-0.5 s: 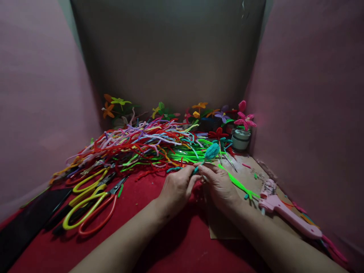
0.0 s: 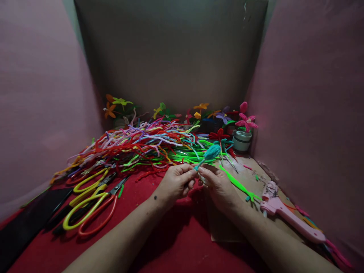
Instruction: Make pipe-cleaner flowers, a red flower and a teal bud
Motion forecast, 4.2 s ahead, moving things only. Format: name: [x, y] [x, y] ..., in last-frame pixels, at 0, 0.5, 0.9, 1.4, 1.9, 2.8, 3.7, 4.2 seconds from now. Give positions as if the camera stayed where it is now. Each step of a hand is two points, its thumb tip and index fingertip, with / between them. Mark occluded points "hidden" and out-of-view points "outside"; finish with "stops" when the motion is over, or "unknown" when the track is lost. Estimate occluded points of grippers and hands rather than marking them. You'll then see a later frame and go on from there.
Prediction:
left hand: [200, 170]/[198, 177] [199, 171]/[198, 179] [199, 177]/[199, 173] [195, 174]/[197, 181] [198, 170]/[196, 177] [198, 169]/[197, 178] [200, 179]/[199, 175] [195, 173]/[196, 182]
right hand: [199, 169]/[197, 174] [199, 169]/[197, 174] [200, 168]/[199, 167] [199, 169]/[196, 170] [199, 170]/[193, 167] [198, 170]/[197, 174] [199, 168]/[200, 171] [196, 172]/[194, 170]

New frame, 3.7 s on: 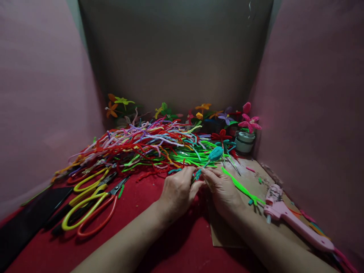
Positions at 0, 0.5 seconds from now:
left hand: [202, 181]/[200, 176] [197, 175]/[198, 184]

